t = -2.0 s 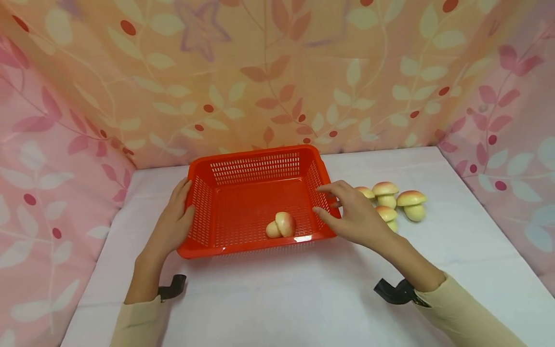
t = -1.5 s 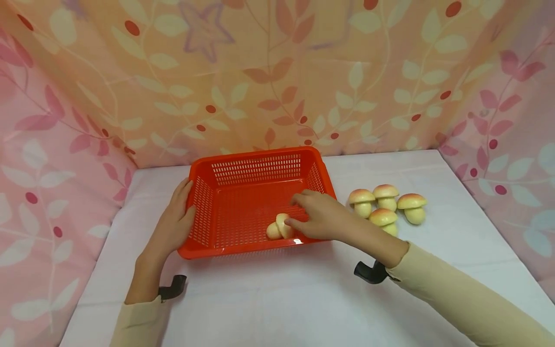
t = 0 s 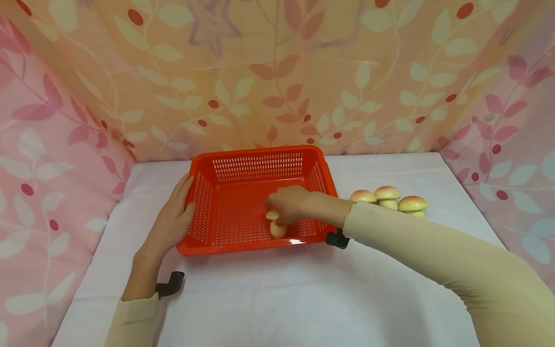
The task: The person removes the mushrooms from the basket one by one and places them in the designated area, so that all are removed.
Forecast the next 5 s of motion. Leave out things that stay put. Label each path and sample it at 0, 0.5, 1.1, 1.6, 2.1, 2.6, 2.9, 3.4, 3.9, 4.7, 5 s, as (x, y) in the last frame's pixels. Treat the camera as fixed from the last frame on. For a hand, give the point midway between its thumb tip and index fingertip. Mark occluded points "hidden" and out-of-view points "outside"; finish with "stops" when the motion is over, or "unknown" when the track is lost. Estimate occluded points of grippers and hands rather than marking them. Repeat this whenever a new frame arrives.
yellow toy mushroom with reddish cap: (277, 225) (273, 215) (263, 214) (263, 209) (270, 207) (294, 210) (303, 211) (305, 209) (321, 201) (338, 196) (346, 194)
right hand: (270, 220) (265, 214) (260, 214) (261, 209) (266, 209) (291, 209) (300, 212) (303, 210) (319, 200) (336, 197) (345, 195)

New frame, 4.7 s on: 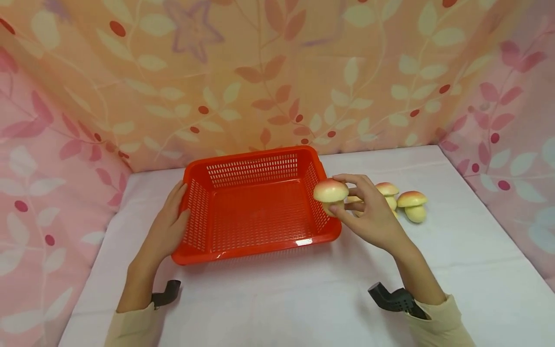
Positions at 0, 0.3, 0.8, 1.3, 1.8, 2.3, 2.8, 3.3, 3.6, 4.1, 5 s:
yellow toy mushroom with reddish cap: (331, 195) (339, 192) (349, 188) (362, 185) (378, 183) (391, 186) (402, 192) (412, 201) (413, 216) (416, 220) (415, 224)
right hand: (330, 196) (339, 193) (350, 189) (362, 184) (379, 183) (392, 185) (404, 191) (413, 200) (416, 213) (420, 218) (419, 223)

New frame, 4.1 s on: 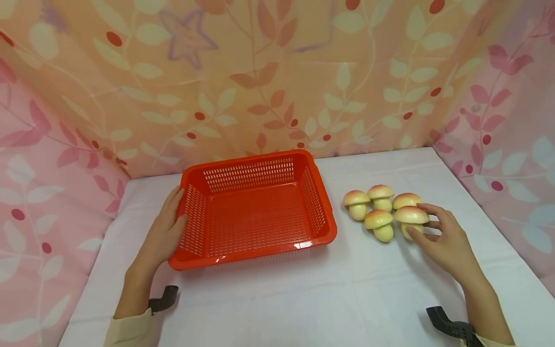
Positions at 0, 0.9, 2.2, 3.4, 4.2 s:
right hand: (415, 219) (414, 224) (428, 221) (434, 222) (427, 222)

